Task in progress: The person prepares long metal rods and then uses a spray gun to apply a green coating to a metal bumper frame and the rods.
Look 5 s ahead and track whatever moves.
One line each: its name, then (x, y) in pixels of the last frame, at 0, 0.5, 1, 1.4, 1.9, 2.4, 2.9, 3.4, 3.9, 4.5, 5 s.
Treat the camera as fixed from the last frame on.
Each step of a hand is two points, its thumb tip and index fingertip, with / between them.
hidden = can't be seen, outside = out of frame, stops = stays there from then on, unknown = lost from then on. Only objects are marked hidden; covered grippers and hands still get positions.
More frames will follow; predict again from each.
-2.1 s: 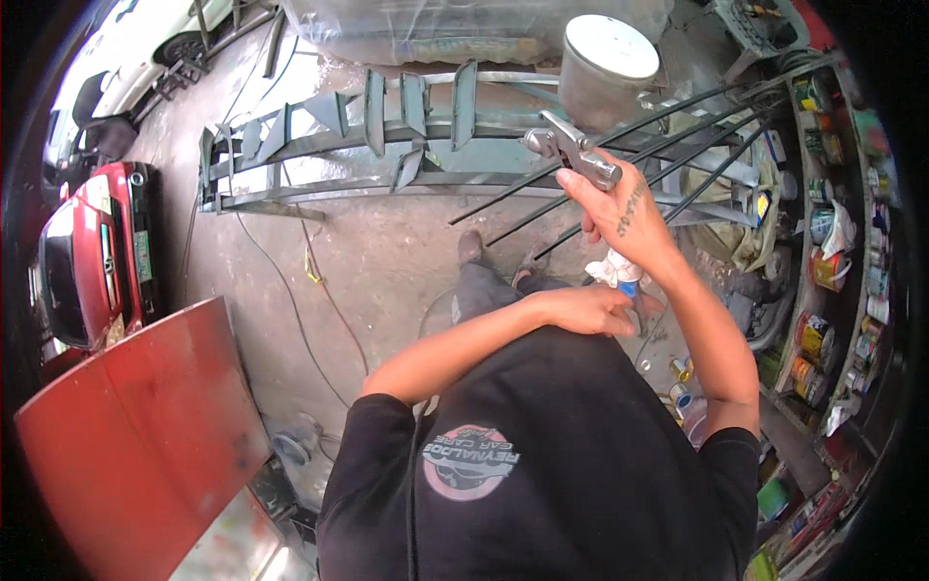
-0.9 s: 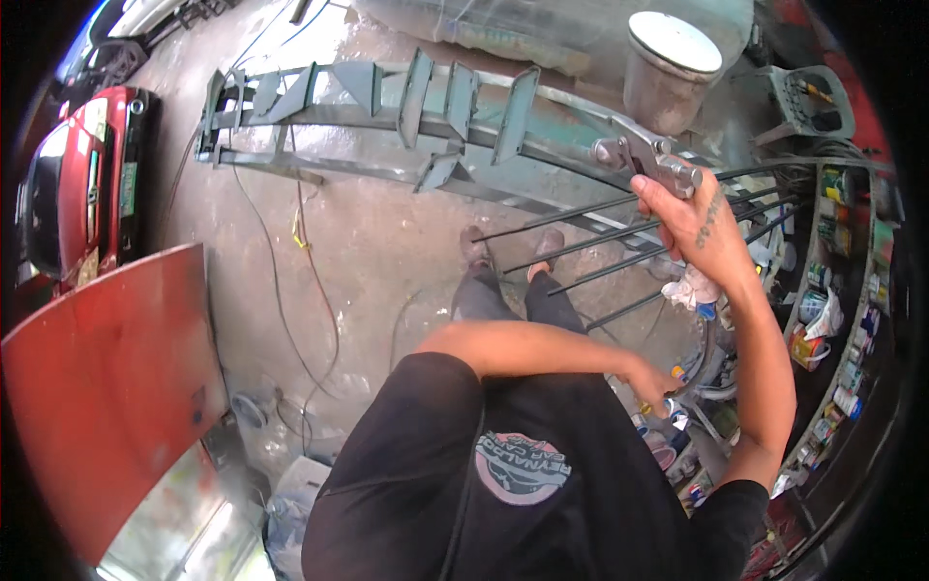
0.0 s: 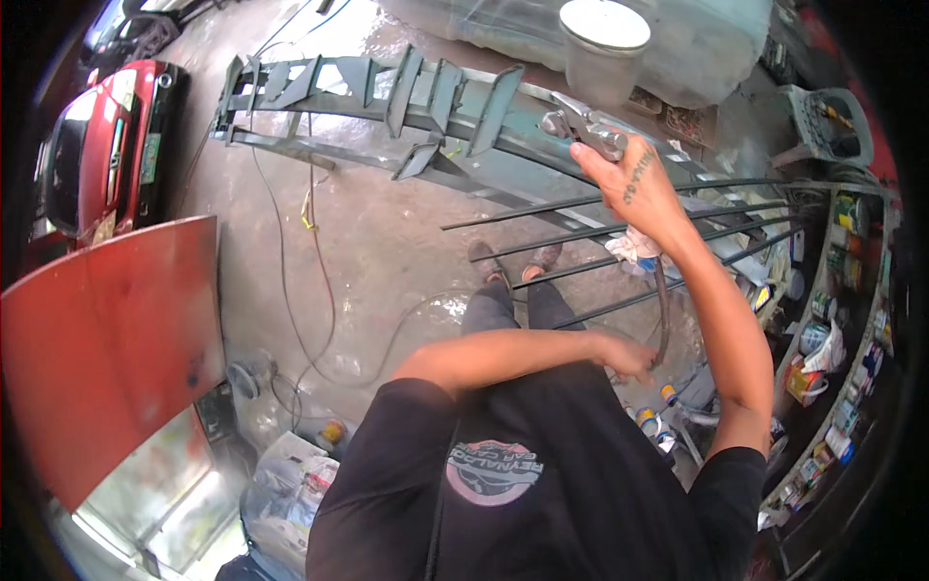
metal spray gun with white-lidded cup: (586, 125) (552, 121) (550, 121) (559, 112) (567, 98) (592, 76) (572, 85) (585, 105) (599, 128) (604, 120) (584, 131)
dark air hose: (665, 327) (662, 321) (664, 318) (665, 316) (668, 310) (660, 290) (665, 299) (660, 291) (653, 316) (637, 324) (624, 322)
left hand: (651, 391)/(662, 365) (647, 388)/(663, 359) (648, 378)/(650, 348) (648, 377)/(656, 348) (649, 372)/(652, 340) (648, 359)/(657, 332) (647, 366)/(658, 338) (622, 285)/(626, 283) (584, 137)/(591, 113) (607, 235)/(616, 229) (603, 243)/(617, 234)
right hand: (576, 150)/(591, 160) (542, 141)/(566, 154) (538, 141)/(568, 157) (546, 136)/(574, 153) (558, 116)/(583, 143) (577, 94)/(594, 106) (563, 108)/(587, 126) (571, 126)/(589, 136) (573, 158)/(585, 160) (577, 148)/(593, 165) (560, 154)/(576, 172)

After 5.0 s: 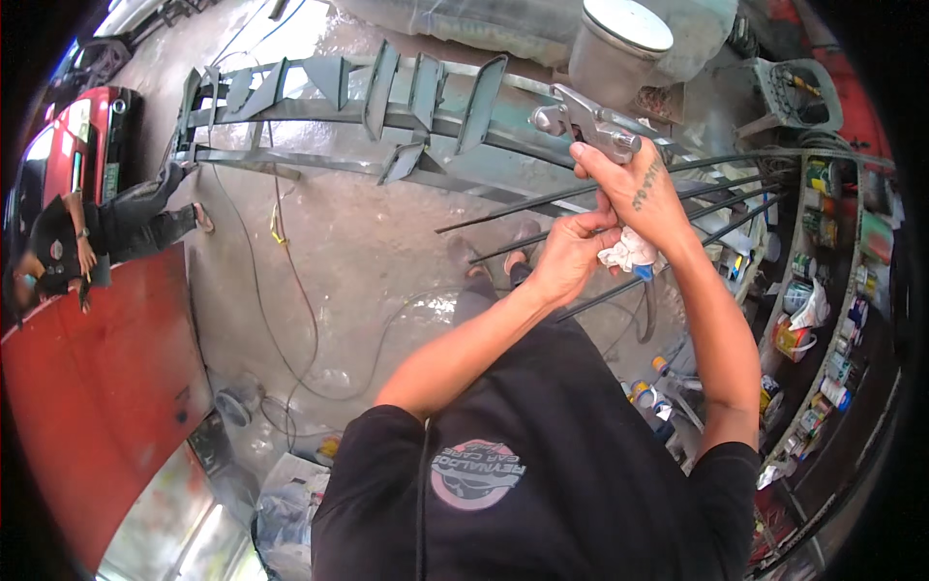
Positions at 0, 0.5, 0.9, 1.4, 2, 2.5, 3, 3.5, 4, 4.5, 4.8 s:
metal spray gun with white-lidded cup: (594, 125) (566, 142) (572, 134) (568, 147) (556, 168) (578, 132) (569, 136) (565, 138) (595, 69) (578, 111) (590, 79)
dark air hose: (650, 312) (651, 306) (651, 297) (660, 302) (658, 308) (651, 294) (654, 292) (654, 295) (645, 260) (657, 282) (643, 268)
left hand: (616, 235)/(628, 225) (607, 241)/(617, 232) (609, 234)/(619, 227) (615, 240)/(623, 234) (610, 256)/(615, 251) (612, 230)/(622, 223) (610, 230)/(620, 222) (606, 233)/(618, 225) (607, 256)/(618, 256) (603, 259)/(613, 259) (606, 264)/(614, 258)
right hand: (579, 150)/(589, 167) (558, 169)/(568, 168) (564, 157)/(574, 154) (561, 179)/(570, 161) (553, 200)/(567, 174) (566, 159)/(578, 142) (559, 161)/(572, 149) (557, 158)/(574, 163) (578, 95)/(590, 105) (566, 136)/(582, 148) (573, 102)/(588, 115)

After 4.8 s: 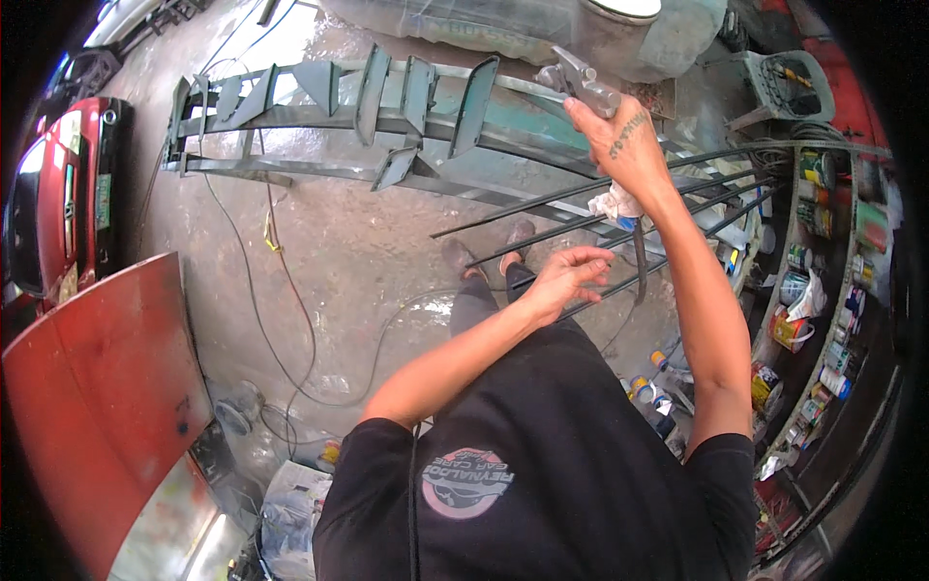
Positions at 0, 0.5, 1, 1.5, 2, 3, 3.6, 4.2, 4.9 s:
metal spray gun with white-lidded cup: (585, 80) (493, 85) (481, 112) (497, 55) (487, 48) (434, 61) (436, 37) (431, 55) (433, 84)
dark air hose: (642, 269) (608, 263) (615, 277) (604, 249) (600, 244) (578, 240) (564, 232) (572, 247) (585, 263)
left hand: (603, 265)/(611, 258) (619, 309)/(633, 274) (630, 320)/(634, 304) (621, 306)/(630, 276) (617, 304)/(627, 275) (598, 295)/(613, 274) (580, 291)/(598, 271) (581, 299)/(601, 281) (594, 313)/(612, 297)
right hand: (569, 104)/(583, 116) (484, 118)/(508, 129) (473, 140)/(515, 154) (484, 82)/(509, 96) (474, 75)/(495, 83) (427, 84)/(453, 92) (419, 59)/(447, 79) (417, 75)/(450, 103) (420, 111)/(462, 135)

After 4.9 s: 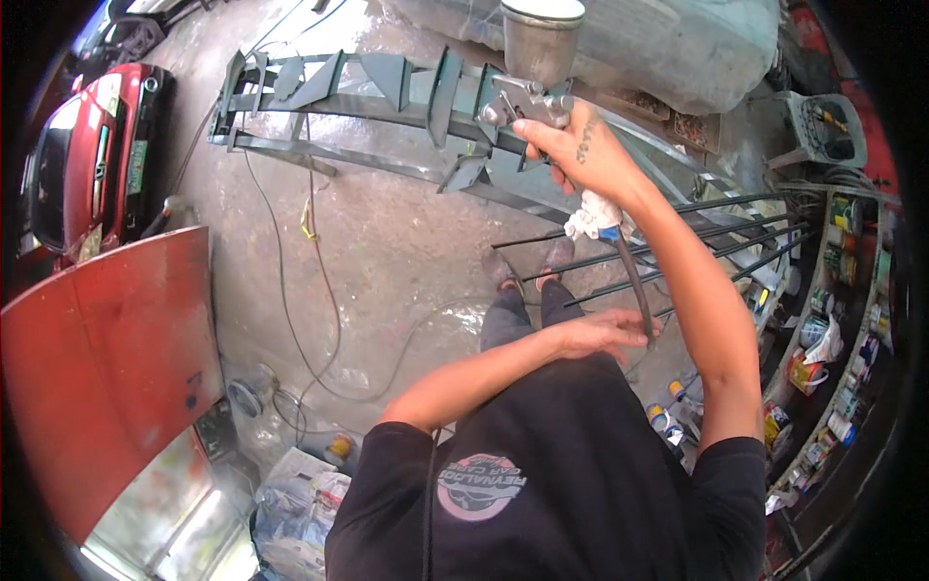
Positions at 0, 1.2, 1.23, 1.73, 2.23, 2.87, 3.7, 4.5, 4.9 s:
metal spray gun with white-lidded cup: (530, 99) (527, 105) (525, 109) (548, 170) (536, 203) (527, 215) (546, 207) (571, 144) (601, 94)
dark air hose: (639, 290) (631, 292) (633, 294) (648, 329) (645, 348) (640, 354) (646, 354) (655, 320) (642, 295)
left hand: (644, 339)/(658, 325) (644, 340)/(656, 323) (644, 342)/(656, 324) (654, 375)/(660, 367) (654, 385)/(650, 379) (651, 388)/(640, 383) (652, 390)/(649, 385) (655, 367)/(667, 349) (647, 343)/(652, 319)
right hand: (518, 124)/(549, 152) (516, 131)/(536, 137) (516, 134)/(537, 140) (539, 200)/(552, 187) (523, 236)/(542, 233) (520, 251)/(542, 226) (540, 240)/(551, 228) (561, 169)/(588, 190) (586, 116)/(598, 136)

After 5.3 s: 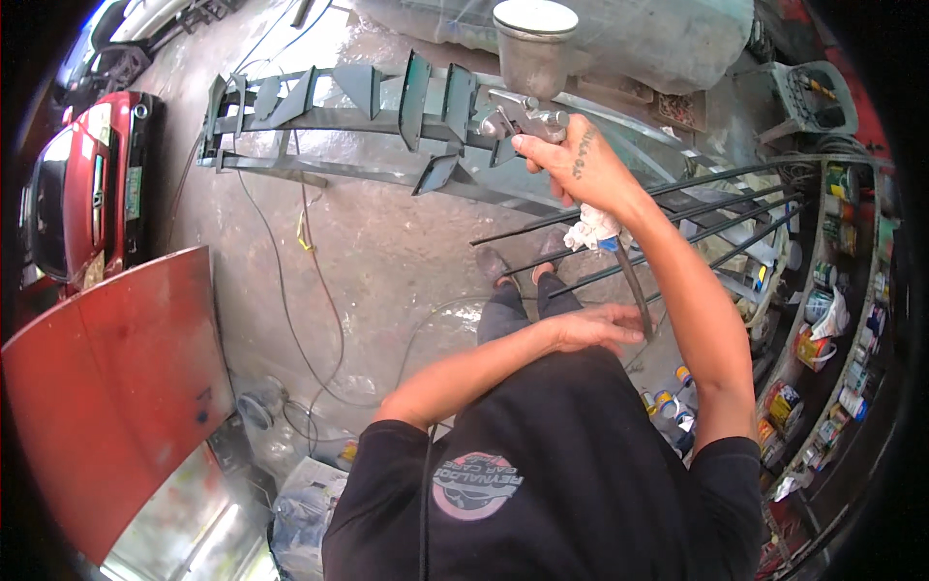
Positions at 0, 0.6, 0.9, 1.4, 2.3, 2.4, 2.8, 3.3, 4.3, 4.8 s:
metal spray gun with white-lidded cup: (527, 119) (538, 72) (518, 118) (486, 41) (470, 37) (460, 37) (434, 80) (440, 44) (528, 94) (546, 73)
dark air hose: (636, 290) (632, 261) (638, 286) (604, 241) (596, 245) (589, 246) (582, 266) (563, 248) (646, 302) (642, 281)
left hand: (642, 339)/(655, 324) (640, 310)/(650, 289) (647, 334)/(660, 318) (617, 292)/(632, 267) (606, 302)/(628, 279) (600, 302)/(622, 277) (591, 323)/(618, 301) (569, 306)/(595, 278) (638, 363)/(662, 342) (645, 347)/(664, 325)
right hand: (519, 141)/(552, 164) (531, 91)/(548, 105) (511, 145)/(551, 165) (472, 66)/(492, 74) (457, 59)/(491, 87) (445, 59)/(481, 88) (421, 101)/(454, 126) (424, 64)/(454, 92) (514, 125)/(544, 145) (528, 99)/(550, 108)

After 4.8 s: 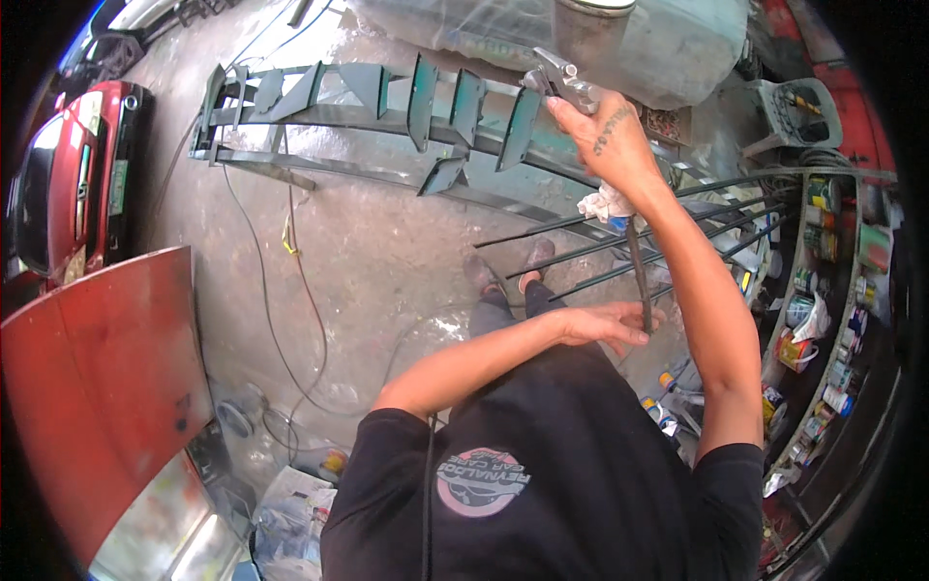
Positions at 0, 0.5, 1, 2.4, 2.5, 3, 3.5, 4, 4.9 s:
metal spray gun with white-lidded cup: (568, 83) (553, 145) (625, 113) (630, 124) (617, 149) (622, 165) (607, 208) (618, 175) (489, 147)
dark air hose: (642, 282) (657, 320) (670, 308) (667, 311) (667, 324) (665, 333) (668, 354) (665, 338) (630, 304)
left hand: (648, 343)/(661, 323) (656, 369)/(667, 354) (658, 364)/(672, 343) (666, 361)/(669, 336) (665, 370)/(667, 347) (666, 375)/(670, 354) (668, 384)/(669, 369) (665, 373)/(670, 356) (642, 352)/(644, 342)
right hand: (551, 106)/(567, 116) (545, 168)/(573, 190) (612, 133)/(623, 147) (618, 144)/(626, 156) (610, 170)/(616, 177) (615, 190)/(619, 187) (608, 230)/(607, 226) (610, 200)/(611, 190) (486, 172)/(510, 177)

